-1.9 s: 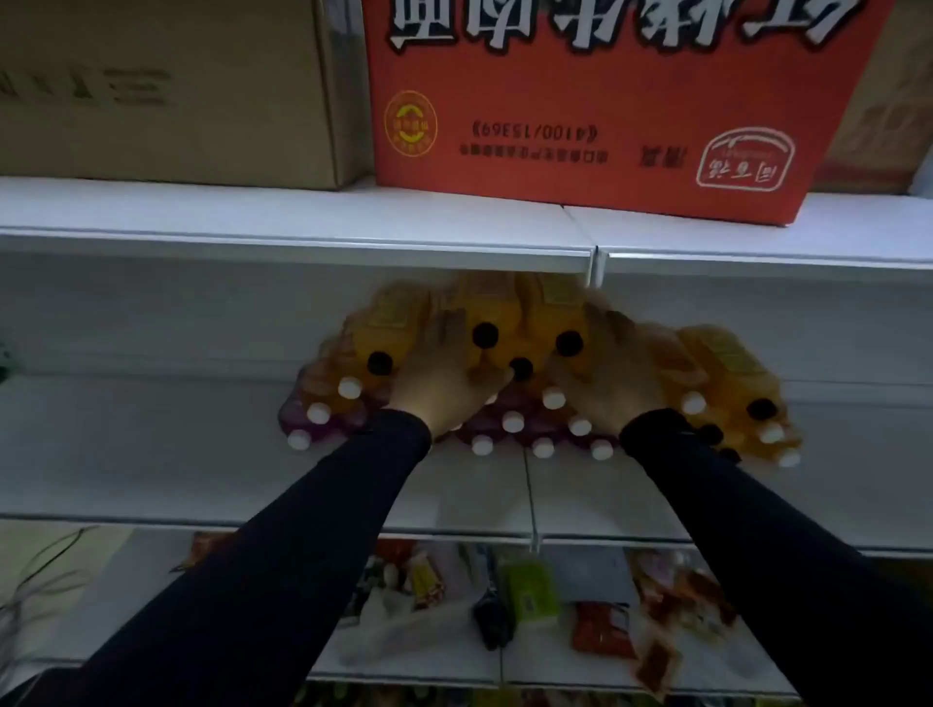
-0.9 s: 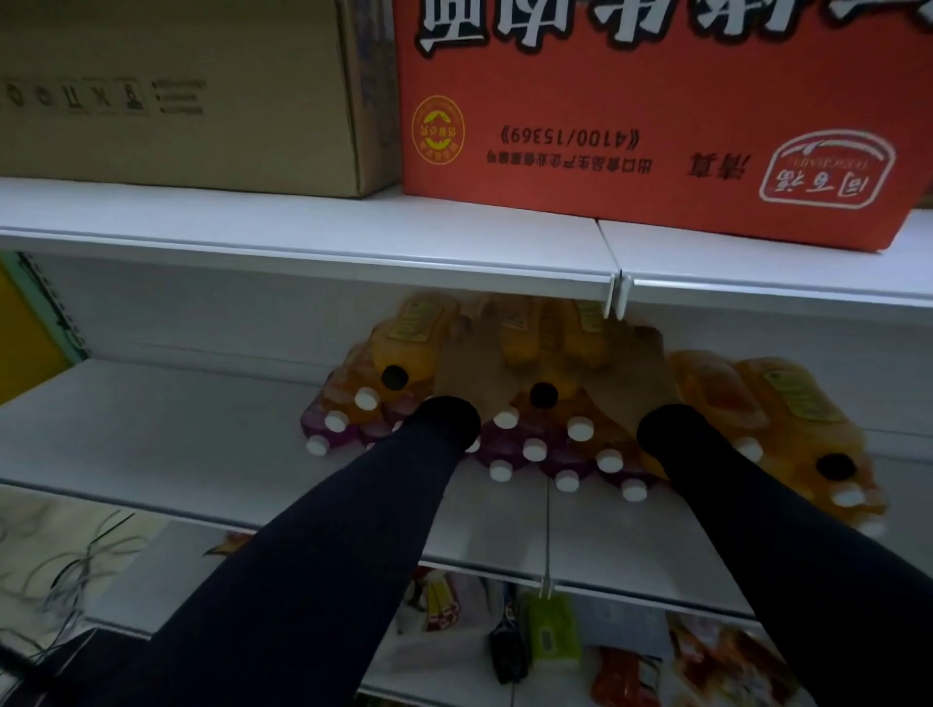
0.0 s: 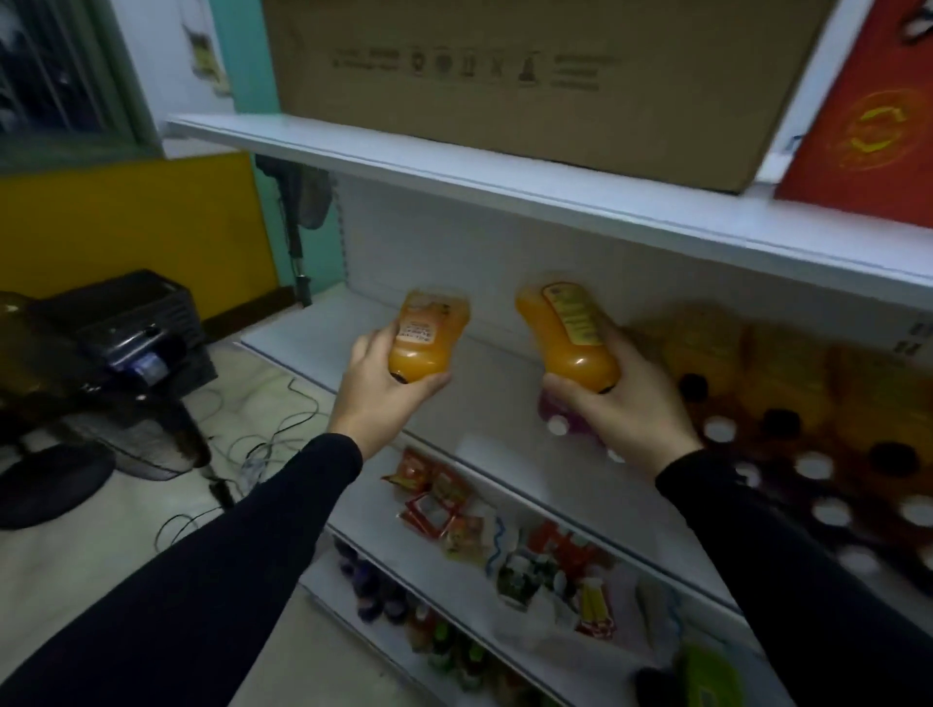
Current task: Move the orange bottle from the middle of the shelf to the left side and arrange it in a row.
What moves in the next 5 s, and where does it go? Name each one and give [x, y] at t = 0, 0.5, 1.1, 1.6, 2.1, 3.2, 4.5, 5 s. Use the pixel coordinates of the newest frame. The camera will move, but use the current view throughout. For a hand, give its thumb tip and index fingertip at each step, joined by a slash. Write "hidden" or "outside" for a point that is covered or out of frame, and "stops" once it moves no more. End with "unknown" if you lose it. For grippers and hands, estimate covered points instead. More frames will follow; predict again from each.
orange bottle with black cap and orange label: [427, 335] [302, 342] [323, 306] [335, 290] stops
orange bottle with black cap and yellow label: [569, 335] [400, 357] [381, 317] [374, 307] stops
orange bottle with black cap and yellow label: [703, 350] [703, 350] [703, 350] [703, 350] [703, 350] [703, 350] [677, 337] [492, 324]
orange bottle with black cap and yellow label: [787, 379] [787, 379] [787, 379] [787, 379] [787, 379] [787, 379] [758, 365] [611, 330]
left hand: [447, 371]/[403, 316] [312, 367]/[292, 333] [321, 330]/[310, 298] [325, 312]/[325, 281] [320, 289]/[331, 273] [670, 407]/[676, 379] [699, 377]/[666, 325] [508, 357]/[481, 316]
right hand: [546, 375]/[572, 315] [375, 377]/[401, 364] [359, 333]/[390, 313] [344, 317]/[380, 307] [357, 310]/[394, 299] [767, 506]/[839, 487] [719, 386]/[782, 354] [595, 355]/[626, 310]

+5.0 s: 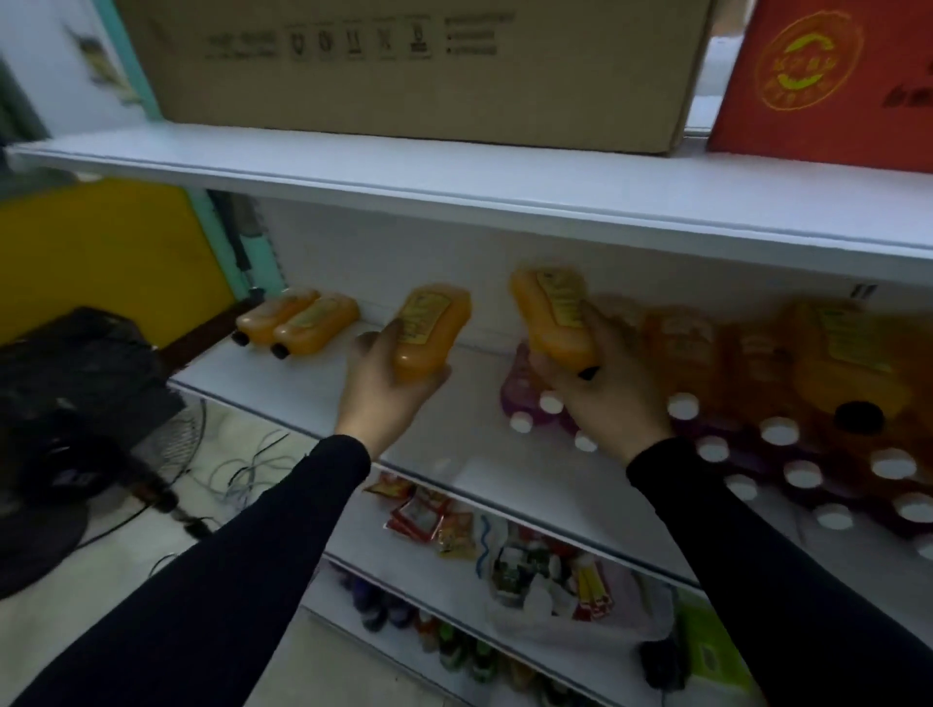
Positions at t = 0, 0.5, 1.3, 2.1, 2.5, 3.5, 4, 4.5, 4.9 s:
orange bottle with black cap and yellow label: [430, 331] [320, 360] [339, 329] stops
orange bottle with black cap and yellow label: [555, 321] [403, 375] [396, 341] stops
orange bottle with black cap and yellow label: [843, 364] [843, 364] [843, 364] [843, 364] [843, 364] [852, 345] [863, 347] [904, 376] outside
left hand: [449, 366]/[416, 324] [334, 390]/[321, 356] [338, 361]/[331, 324] [435, 337]/[446, 314] [661, 376]/[661, 362] [909, 400]/[829, 330] [916, 407]/[850, 335] outside/[913, 409] outside
right hand: [537, 354]/[565, 298] [380, 401]/[411, 378] [369, 361]/[389, 344] [501, 366]/[517, 348] [829, 403]/[855, 387] outside outside outside outside

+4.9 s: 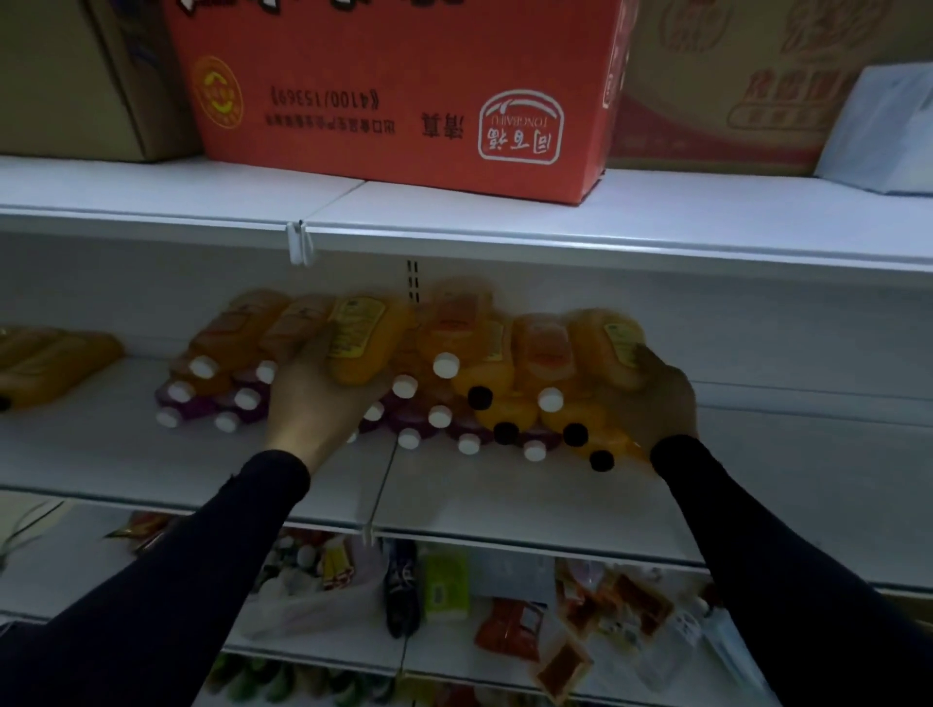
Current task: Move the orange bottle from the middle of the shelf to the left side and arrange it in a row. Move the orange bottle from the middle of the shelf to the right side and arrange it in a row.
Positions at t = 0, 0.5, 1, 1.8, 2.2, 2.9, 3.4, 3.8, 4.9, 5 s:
orange bottle with black cap and yellow label: [364, 337] [267, 354] outside outside [12, 339] stops
orange bottle with black cap and yellow label: [612, 350] [447, 344] [32, 369] [110, 366] [110, 364] [103, 370] stops
orange bottle with white cap: [236, 332] [236, 332] [236, 332] [236, 332] [236, 332] [236, 332] [236, 332] [222, 327] [143, 338] [147, 337]
orange bottle with white cap: [296, 332] [296, 332] [296, 332] [296, 332] [296, 332] [296, 332] [296, 332] [293, 328] [261, 354] [242, 356]
left hand: [386, 371]/[361, 332] [291, 395]/[248, 353] outside outside outside/[1, 336] [78, 358]/[109, 335] [224, 367]/[232, 319] [192, 360]/[214, 312] [103, 369]/[96, 342] [102, 366]/[107, 336]
right hand: [592, 381]/[631, 346] [430, 400]/[450, 323] outside [55, 391]/[98, 375] [65, 398]/[84, 379] [133, 362]/[163, 352] [262, 362]/[307, 325] [238, 351]/[294, 321] [218, 375]/[260, 333] [194, 382]/[242, 337]

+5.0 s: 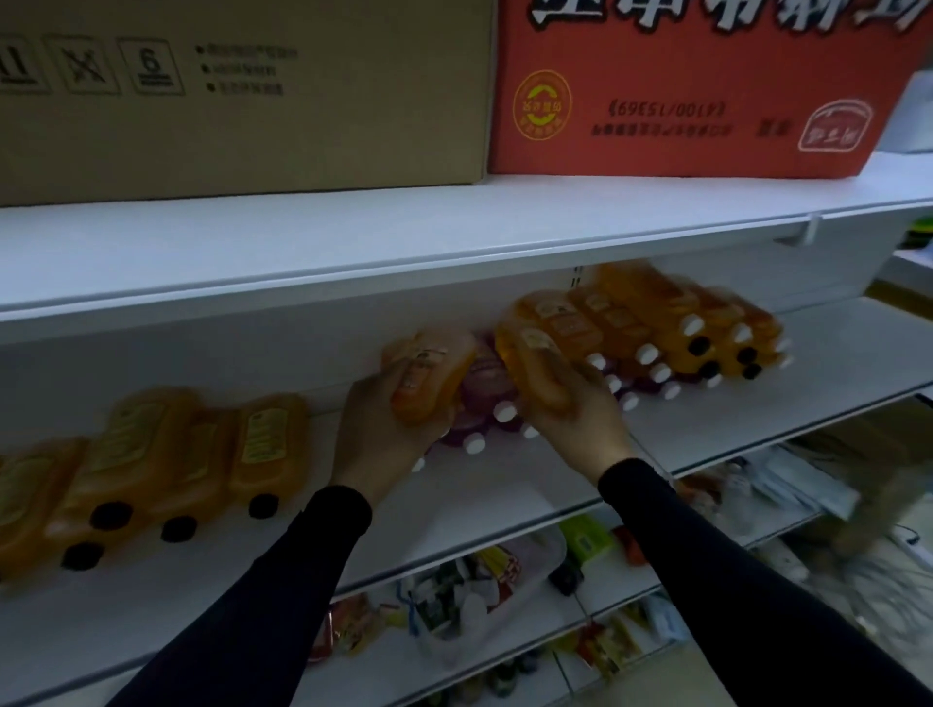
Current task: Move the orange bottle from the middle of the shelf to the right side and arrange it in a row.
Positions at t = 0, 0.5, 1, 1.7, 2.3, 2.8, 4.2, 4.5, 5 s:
orange bottle with white cap: [432, 375] [735, 353] outside [884, 310] [878, 309] [865, 300] stops
orange bottle with white cap: [534, 364] [857, 390] outside outside [894, 307] [864, 300] [873, 307] stops
orange bottle with white cap: [714, 307] [714, 307] [714, 307] hidden hidden hidden [699, 298] [715, 293] [821, 281]
orange bottle with white cap: [742, 317] [742, 317] [742, 317] [742, 317] [742, 317] [742, 317] [736, 309] [744, 306] [858, 276]
left hand: [452, 410]/[445, 378] [767, 404]/[752, 342] outside/[929, 326] [910, 330]/[875, 304] [918, 325]/[881, 303] [906, 314]/[867, 293] [734, 311]/[700, 298] [750, 302]/[727, 290] [855, 297]/[827, 271]
right hand: [523, 399]/[539, 345] [831, 435]/[880, 386] outside outside [926, 319]/[914, 300] [895, 301]/[877, 291] [750, 328]/[726, 304] [762, 333]/[737, 296] [878, 298]/[870, 264]

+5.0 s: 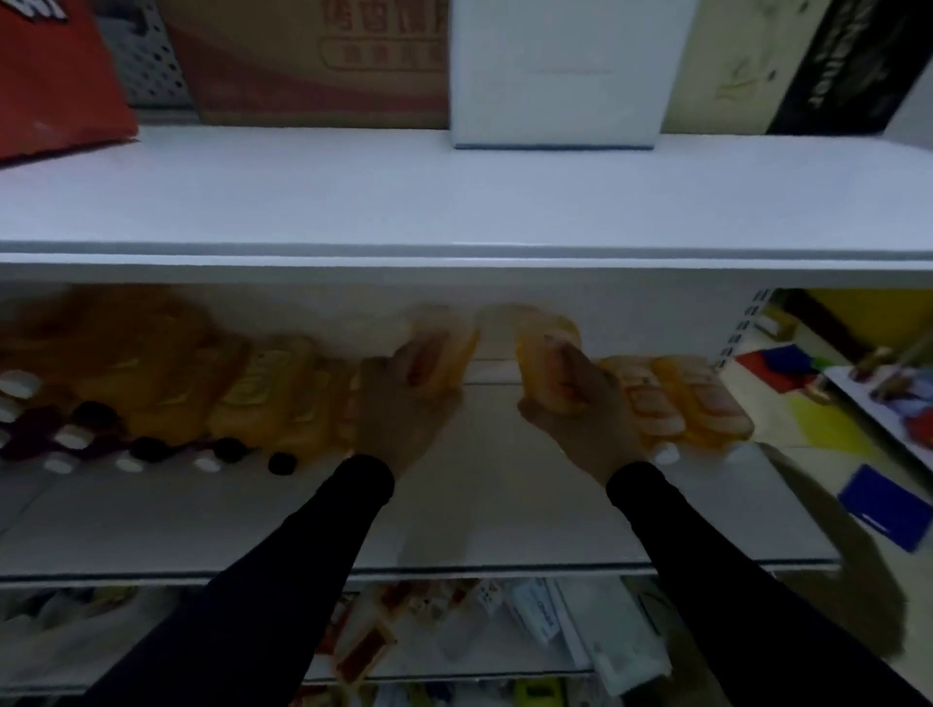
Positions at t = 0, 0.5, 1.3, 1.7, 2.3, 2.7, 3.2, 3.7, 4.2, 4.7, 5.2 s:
orange bottle with white cap: [440, 354] [574, 404] stops
orange bottle with white cap: [548, 359] [676, 379] [674, 375] [676, 375] [676, 375] [676, 375] [676, 375] [676, 375] [676, 375] [676, 375] hidden
orange bottle with white cap: [66, 338] [66, 338] [66, 338] [66, 338] [102, 318] [167, 320] [462, 392] [522, 410] stops
orange bottle with white cap: [370, 417] [370, 417] [370, 417] [370, 417] [366, 395] [385, 395] [592, 370] [610, 379] [603, 379] [584, 383] [584, 383]
orange bottle with black cap and yellow label: [265, 391] [265, 391] [265, 391] [265, 391] [265, 391] [265, 391] [265, 391] [265, 391] [265, 391] [265, 391] [222, 393]
orange bottle with black cap and yellow label: [313, 415] [313, 415] [313, 415] [313, 415] [313, 415] [313, 415] [313, 415] [313, 415] [313, 415] [313, 415] [304, 398]
left hand: [462, 393]/[441, 341] [608, 433]/[576, 394] [553, 415]/[538, 397] [290, 399]/[275, 381] [120, 356]/[59, 336] [192, 360]/[129, 318] [484, 429]/[452, 389] [551, 454]/[517, 404] [507, 432]/[498, 400] [287, 409]/[245, 364] [250, 420]/[219, 368]
right hand: [522, 404]/[557, 343] [662, 414]/[676, 374] [624, 379]/[641, 338] [395, 423]/[406, 380] [353, 430]/[369, 388] [361, 413]/[403, 383] [569, 404]/[596, 375] [593, 418]/[616, 372] [570, 404]/[580, 369] [354, 445]/[368, 408] [268, 461]/[287, 400]

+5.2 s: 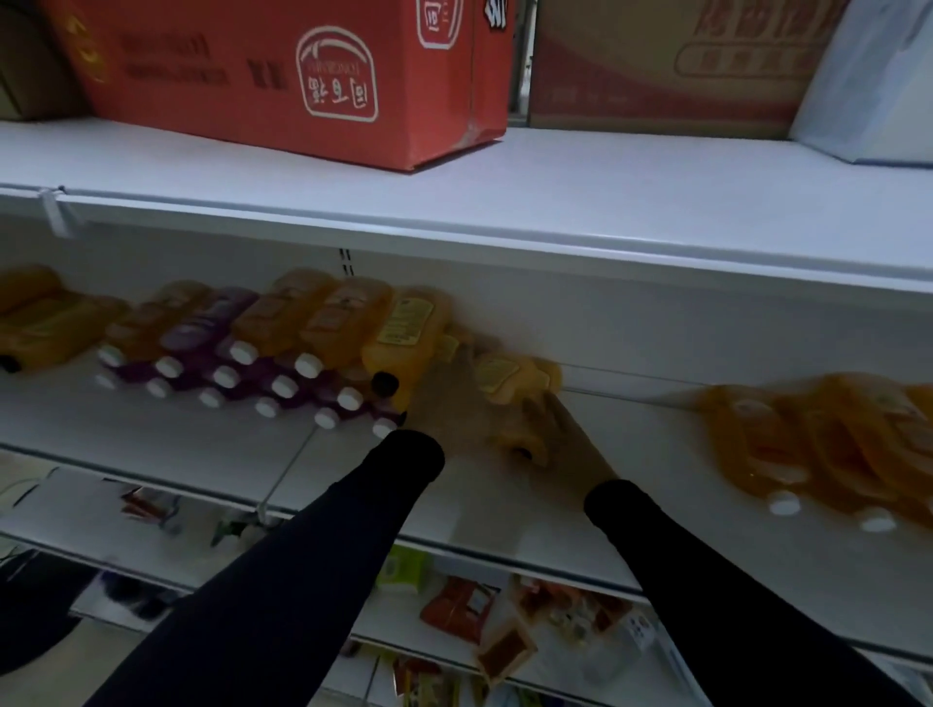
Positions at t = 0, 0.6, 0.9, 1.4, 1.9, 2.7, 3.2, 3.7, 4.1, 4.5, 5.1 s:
orange bottle with black cap and yellow label: [493, 382] [531, 470] [526, 471] [337, 444] outside outside outside outside stops
orange bottle with black cap and yellow label: [536, 396] [583, 429] [577, 422] [468, 388] outside [10, 294] [19, 295] [25, 294] [23, 301] stops
left hand: [525, 413]/[484, 357] [554, 527]/[510, 456] [559, 526]/[496, 455] [355, 511]/[289, 437] outside outside outside outside outside outside/[7, 293] [73, 355]/[117, 338]
right hand: [507, 452]/[521, 396] [579, 475]/[588, 412] [574, 469]/[588, 413] [444, 449]/[458, 418] outside outside/[2, 307] outside outside/[9, 303] outside/[11, 295] [10, 357]/[62, 332] [175, 346]/[220, 325]

